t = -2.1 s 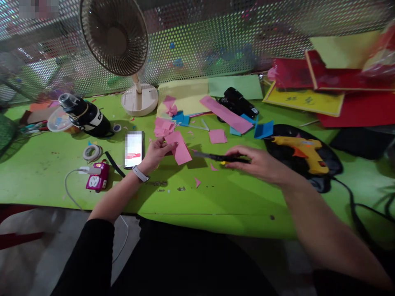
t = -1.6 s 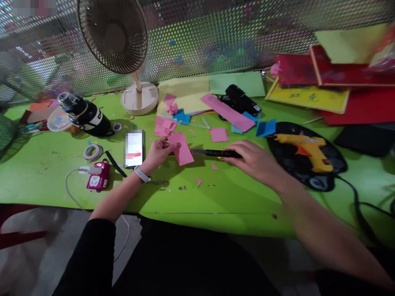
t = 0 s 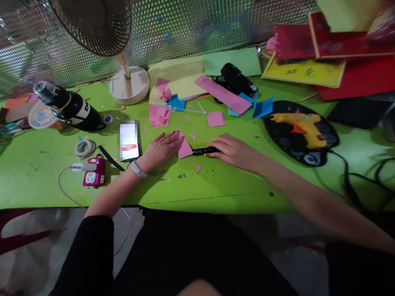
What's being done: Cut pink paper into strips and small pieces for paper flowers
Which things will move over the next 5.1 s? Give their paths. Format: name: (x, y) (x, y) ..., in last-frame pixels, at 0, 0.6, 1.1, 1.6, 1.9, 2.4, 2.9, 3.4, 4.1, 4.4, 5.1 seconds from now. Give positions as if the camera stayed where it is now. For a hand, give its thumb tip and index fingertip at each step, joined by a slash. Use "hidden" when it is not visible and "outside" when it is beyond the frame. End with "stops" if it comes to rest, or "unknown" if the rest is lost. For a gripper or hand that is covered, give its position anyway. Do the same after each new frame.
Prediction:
yellow and black utility knife: (214, 149) (209, 157) (245, 139) (249, 142) stops
folded pink paper: (183, 147) (183, 146) (181, 144) (177, 143) (179, 135) (183, 137) (183, 138) (182, 147) (179, 150) (184, 151) (185, 152)
left hand: (178, 149)/(185, 138) (177, 149)/(184, 138) (174, 144)/(179, 130) (170, 142)/(173, 130) (170, 140)/(173, 131) (170, 139)/(173, 135) (170, 139)/(173, 136) (176, 145)/(179, 146) (177, 142)/(180, 143) (182, 149)/(189, 149) (187, 161)/(189, 153)
right hand: (211, 153)/(205, 151) (210, 160)/(203, 158) (244, 144)/(239, 139) (192, 149)/(180, 152) (190, 146)/(182, 146) (191, 141)/(186, 142) (189, 142)/(186, 142) (186, 149)/(186, 151) (187, 161)/(180, 161) (185, 150)/(186, 149) (185, 150)/(178, 145)

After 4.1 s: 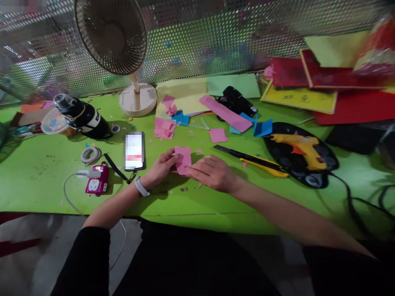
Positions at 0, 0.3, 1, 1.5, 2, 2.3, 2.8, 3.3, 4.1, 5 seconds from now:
folded pink paper: (183, 163) (189, 164) (189, 165) (189, 165) (188, 164) (188, 164) (188, 164) (186, 158) (188, 156) (198, 162)
left hand: (182, 155)/(184, 156) (187, 162)/(193, 163) (191, 174)/(193, 166) (191, 172)/(191, 165) (191, 172)/(190, 165) (190, 172)/(190, 165) (190, 170)/(190, 166) (187, 164)/(187, 168) (186, 166)/(181, 171) (192, 162)/(190, 156)
right hand: (191, 174)/(183, 174) (189, 163)/(190, 162) (189, 163)/(182, 158) (190, 162)/(184, 157) (189, 164)/(183, 157) (190, 163)/(183, 157) (189, 162)/(187, 162) (187, 166)/(188, 169) (188, 168)/(190, 171) (203, 174)/(202, 176)

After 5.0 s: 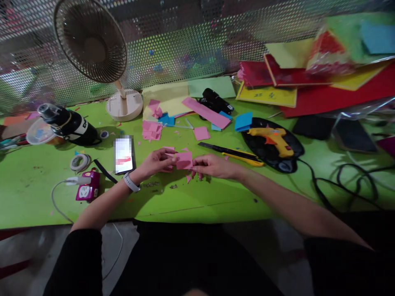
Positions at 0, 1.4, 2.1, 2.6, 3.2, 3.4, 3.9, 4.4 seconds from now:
yellow and black utility knife: (232, 153) (218, 151) (213, 154) (214, 156) (209, 157) (210, 158) (210, 159) (207, 166)
folded pink paper: (184, 160) (175, 151) (177, 153) (179, 156) stops
pink paper rectangle: (169, 152) (167, 166) stops
left hand: (178, 161)/(177, 156) (175, 153)/(174, 146) (178, 153)/(177, 154) stops
right hand: (189, 171)/(190, 173) (212, 153)/(206, 150) (207, 157)/(200, 155) (208, 158)/(200, 156) (204, 159)/(198, 158) (205, 161)/(199, 159) (203, 161)/(197, 161) (202, 168)/(195, 169)

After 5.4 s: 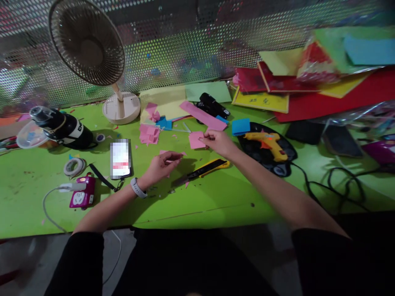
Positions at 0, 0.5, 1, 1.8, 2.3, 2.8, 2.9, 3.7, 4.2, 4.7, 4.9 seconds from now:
folded pink paper: (197, 141) (213, 133) (213, 131) (200, 136) (200, 135) (204, 132) stops
pink paper rectangle: (165, 155) (165, 155) (165, 155) (165, 155) (165, 155) (165, 155) (164, 156) (157, 169) (167, 159) (175, 159) (175, 159)
small pink paper square: (198, 138) (197, 138) (199, 138) (197, 140) (198, 137) (203, 133) (203, 134) stops
left hand: (180, 162)/(182, 157) (205, 166)/(198, 145) (206, 164)/(203, 145) (202, 162)/(200, 146) (204, 159)/(200, 144) (203, 158)/(204, 141) (194, 159)/(197, 144) (166, 159)/(160, 143) (169, 152)/(171, 154) (181, 166)/(182, 158) (180, 165)/(182, 159)
right hand: (196, 139)/(204, 142) (209, 136)/(215, 131) (209, 134)/(212, 128) (202, 135)/(196, 130) (205, 146)/(199, 143) (206, 142)/(204, 142) (205, 142)/(203, 142) (164, 161)/(172, 157) (176, 168)/(171, 167) (177, 161)/(180, 155) (177, 161)/(179, 148)

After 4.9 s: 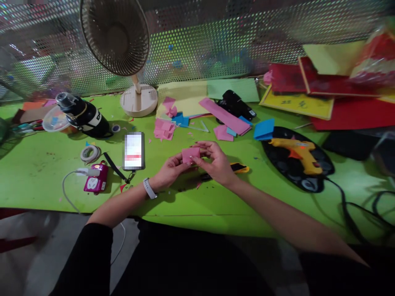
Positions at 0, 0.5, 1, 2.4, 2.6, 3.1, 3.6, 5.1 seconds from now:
pink paper rectangle: (191, 156) (192, 158) (193, 159) (193, 161) (193, 161) (194, 162) (195, 164) (192, 157)
left hand: (194, 162)/(197, 157) (195, 163)/(197, 159) (194, 160)/(195, 163) (192, 160)/(190, 163) (192, 159)/(188, 165) (192, 158)/(186, 167) (200, 173)/(197, 175) (193, 158)/(188, 162)
right hand: (192, 158)/(195, 145) (194, 155)/(194, 155) (195, 154)/(195, 154) (193, 156)/(193, 159) (192, 156)/(192, 160) (193, 156)/(191, 160) (193, 158)/(192, 163) (189, 164)/(198, 170)

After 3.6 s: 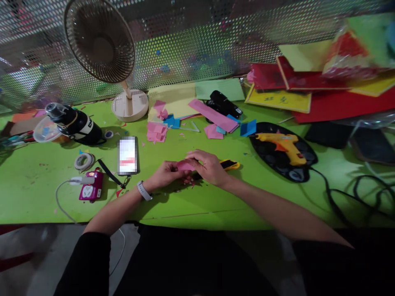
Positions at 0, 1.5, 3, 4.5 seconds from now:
yellow and black utility knife: (209, 172) (209, 172) (219, 150) (212, 156)
pink paper rectangle: (186, 165) (183, 159) (175, 152) (179, 154)
left hand: (192, 173)/(191, 176) (185, 159)/(181, 163) (175, 152)/(174, 158) (177, 155)/(177, 162)
right hand: (185, 160)/(185, 164) (181, 165)/(191, 170) (219, 155)/(210, 143) (212, 161)/(203, 154)

